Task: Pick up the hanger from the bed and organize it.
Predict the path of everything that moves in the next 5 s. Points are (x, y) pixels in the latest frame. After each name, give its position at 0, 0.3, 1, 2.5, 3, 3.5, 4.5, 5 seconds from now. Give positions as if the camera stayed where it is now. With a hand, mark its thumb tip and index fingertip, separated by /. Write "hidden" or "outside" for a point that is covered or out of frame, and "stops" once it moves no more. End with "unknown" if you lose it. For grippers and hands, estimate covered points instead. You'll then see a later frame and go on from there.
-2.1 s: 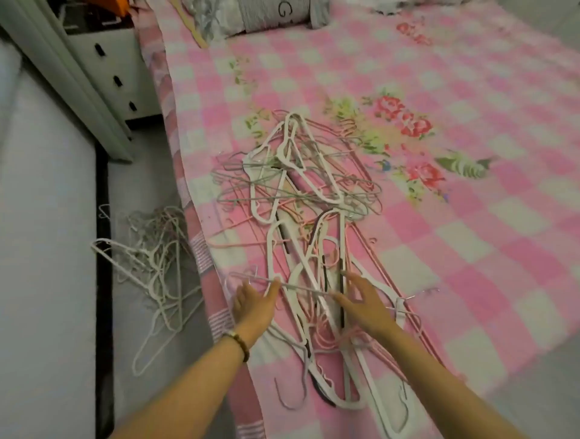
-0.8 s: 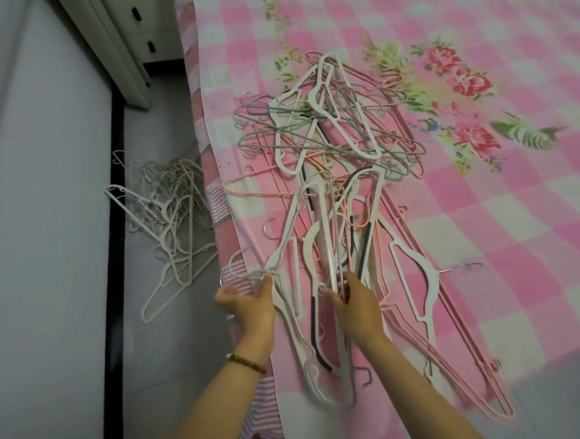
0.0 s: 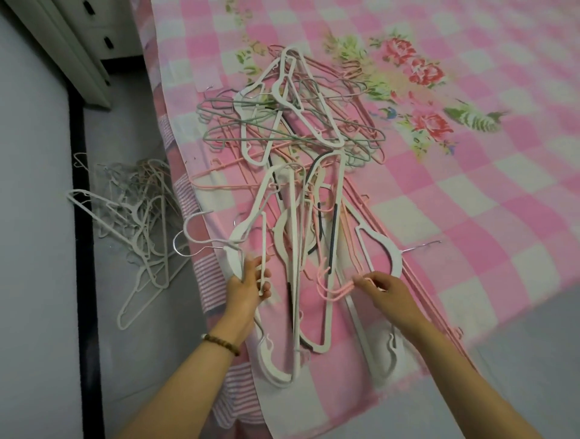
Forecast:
bunch of white and pink hangers: (267, 267) (299, 254) (336, 252) (347, 244) (339, 242) (334, 244) (348, 249) (381, 243)
white hanger with metal hook: (373, 267) (373, 267) (373, 267) (477, 216) (516, 156) (388, 224) (372, 237) (397, 244)
left hand: (250, 252)/(269, 255) (279, 237)/(302, 242) (358, 243)/(354, 246) (353, 230)/(356, 238) (365, 256)/(364, 262) (360, 263)/(352, 267) (315, 230)/(347, 241) (379, 208)/(360, 188)
right hand: (353, 275)/(353, 288) (404, 229)/(390, 246) (413, 265)/(420, 260) (509, 203)/(481, 195) (532, 166)/(506, 152) (385, 253)/(385, 245) (348, 267)/(349, 248) (374, 252)/(379, 238)

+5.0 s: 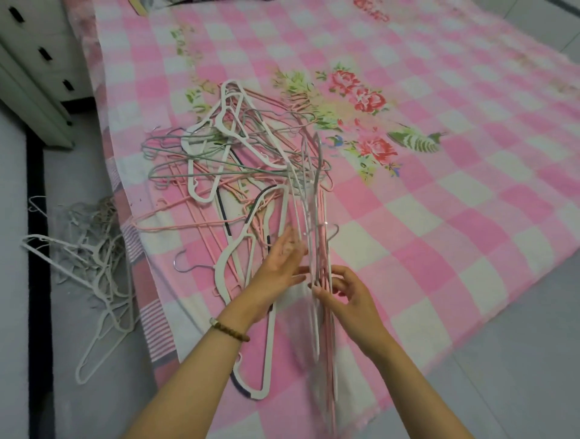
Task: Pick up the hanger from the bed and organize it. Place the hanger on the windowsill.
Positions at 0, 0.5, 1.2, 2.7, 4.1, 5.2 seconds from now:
bunch of white and pink hangers: (319, 276) (334, 265) (305, 266) (256, 295) (24, 152) outside
white hanger with metal hook: (324, 281) (350, 270) (372, 258) (282, 296) hidden hidden
white hanger with black strips: (246, 281) (246, 281) (246, 281) (246, 281) (39, 156) outside
left hand: (305, 246)/(296, 223) (320, 234)/(326, 241) (307, 265)/(309, 243) (191, 280)/(234, 293) (103, 168)/(140, 177) outside
right hand: (311, 287)/(318, 271) (333, 258)/(327, 256) (359, 235)/(352, 236) (228, 311)/(237, 287) (95, 161)/(85, 174) outside

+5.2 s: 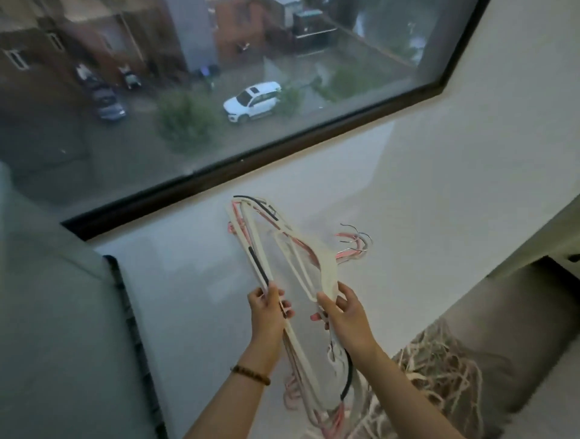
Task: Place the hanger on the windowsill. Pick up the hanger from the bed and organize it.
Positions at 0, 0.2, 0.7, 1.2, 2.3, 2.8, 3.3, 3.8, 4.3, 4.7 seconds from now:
bunch of white and pink hangers: (299, 290) (263, 291) (269, 292) (275, 305) hidden hidden hidden hidden hidden hidden
white hanger with black strips: (299, 290) (264, 291) (269, 292) (275, 305) hidden hidden hidden hidden hidden hidden
left hand: (272, 280)/(271, 286) (246, 286)/(249, 288) (266, 295)/(244, 289) (420, 365)/(393, 332) outside outside outside outside outside unknown
right hand: (317, 291)/(326, 280) (285, 288)/(290, 278) (297, 290)/(303, 285) (471, 415)/(479, 399) outside unknown

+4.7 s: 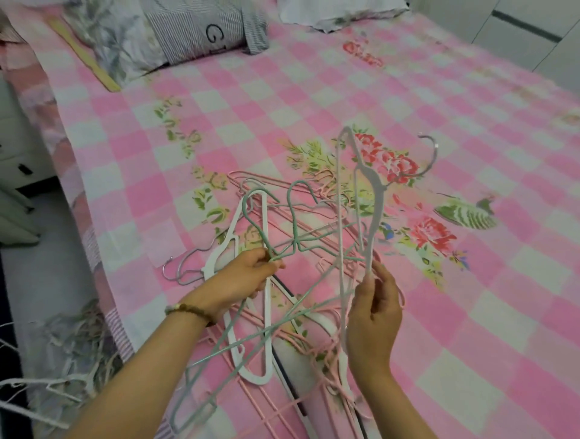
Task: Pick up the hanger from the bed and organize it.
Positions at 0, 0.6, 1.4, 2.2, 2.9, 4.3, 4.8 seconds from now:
bunch of green, white and pink hangers: (267, 294) (273, 323) (288, 314) (286, 318) (293, 304) (250, 271) (267, 304)
white plastic hanger: (361, 222) (319, 284) (292, 298) (294, 302) (301, 287) (246, 249) (265, 286)
thin pink hanger: hidden hidden (295, 427) (295, 427) (295, 427) (343, 432) (318, 333)
left hand: (281, 258)/(287, 263) (291, 273)/(308, 295) (280, 288)/(289, 306) (286, 294)/(293, 297) (285, 285)/(296, 282) (233, 257)/(246, 270) (284, 289)/(285, 284)
right hand: (368, 273)/(363, 259) (284, 337)/(294, 306) (335, 363)/(333, 354) (387, 301)/(375, 306) (417, 296)/(404, 293) (366, 375)/(344, 382) (307, 300)/(302, 286)

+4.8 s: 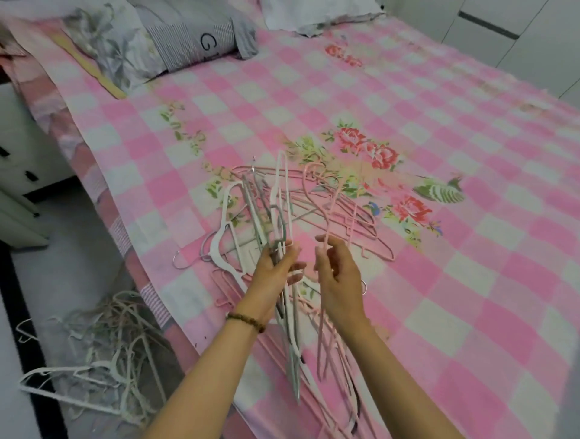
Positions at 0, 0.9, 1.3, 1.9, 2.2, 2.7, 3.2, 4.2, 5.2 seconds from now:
bunch of green, white and pink hangers: (283, 262) (271, 286) (262, 287) (246, 288) (251, 290) (250, 291) (252, 296) (167, 293) (200, 279)
white plastic hanger: (283, 244) (268, 269) (257, 275) (245, 277) (250, 279) (250, 287) (249, 296) hidden hidden
white plastic hanger: (236, 244) (236, 244) (236, 244) (236, 244) (236, 244) (236, 244) (236, 244) (238, 245) (217, 275)
thin pink hanger: (328, 262) (286, 284) (275, 292) (250, 298) (254, 299) (262, 291) (258, 298) (171, 295) hidden
left hand: (299, 243)/(298, 241) (269, 264)/(277, 264) (256, 256)/(267, 259) (233, 265)/(253, 262) (238, 263)/(262, 266) (237, 267)/(256, 264) (237, 258)/(260, 264) (123, 256)/(139, 264) (190, 270)/(200, 255)
right hand: (318, 246)/(313, 237) (285, 272)/(281, 270) (279, 265)/(259, 252) (253, 268)/(239, 265) (236, 280)/(242, 265) (246, 305)/(253, 281) (246, 276)/(239, 269) (236, 281)/(241, 267) (221, 305)/(218, 294)

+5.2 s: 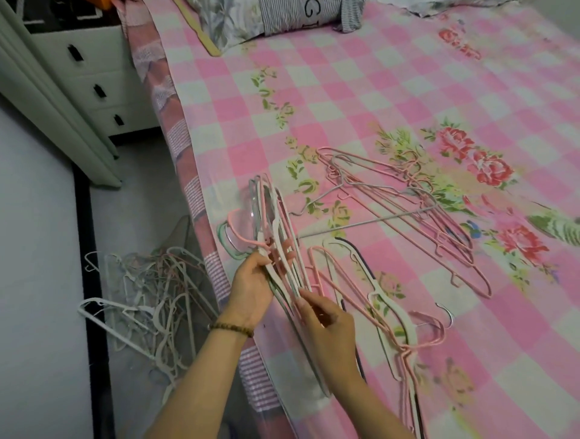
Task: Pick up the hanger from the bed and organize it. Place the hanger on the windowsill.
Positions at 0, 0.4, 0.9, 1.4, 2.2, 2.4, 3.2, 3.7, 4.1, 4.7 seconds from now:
bunch of green, white and pink hangers: (281, 267) (303, 284) (324, 289) (356, 294) (346, 325) (347, 331) outside outside outside outside
white plastic hanger: (288, 262) (309, 285) (331, 291) hidden hidden hidden hidden hidden hidden hidden
bunch of pink and black-trimmed white hangers: (381, 330) (379, 340) (402, 352) (415, 293) (352, 328) (348, 333) hidden hidden hidden hidden
left hand: (272, 253)/(285, 239) (292, 241)/(295, 255) (315, 244)/(319, 258) (363, 262)/(372, 275) (351, 305)/(348, 311) (339, 292)/(340, 304) outside outside unknown
right hand: (298, 301)/(297, 288) (387, 325)/(417, 329) (411, 328)/(410, 338) (415, 284)/(408, 273) (349, 370)/(348, 332) (370, 328)/(376, 307) outside outside unknown

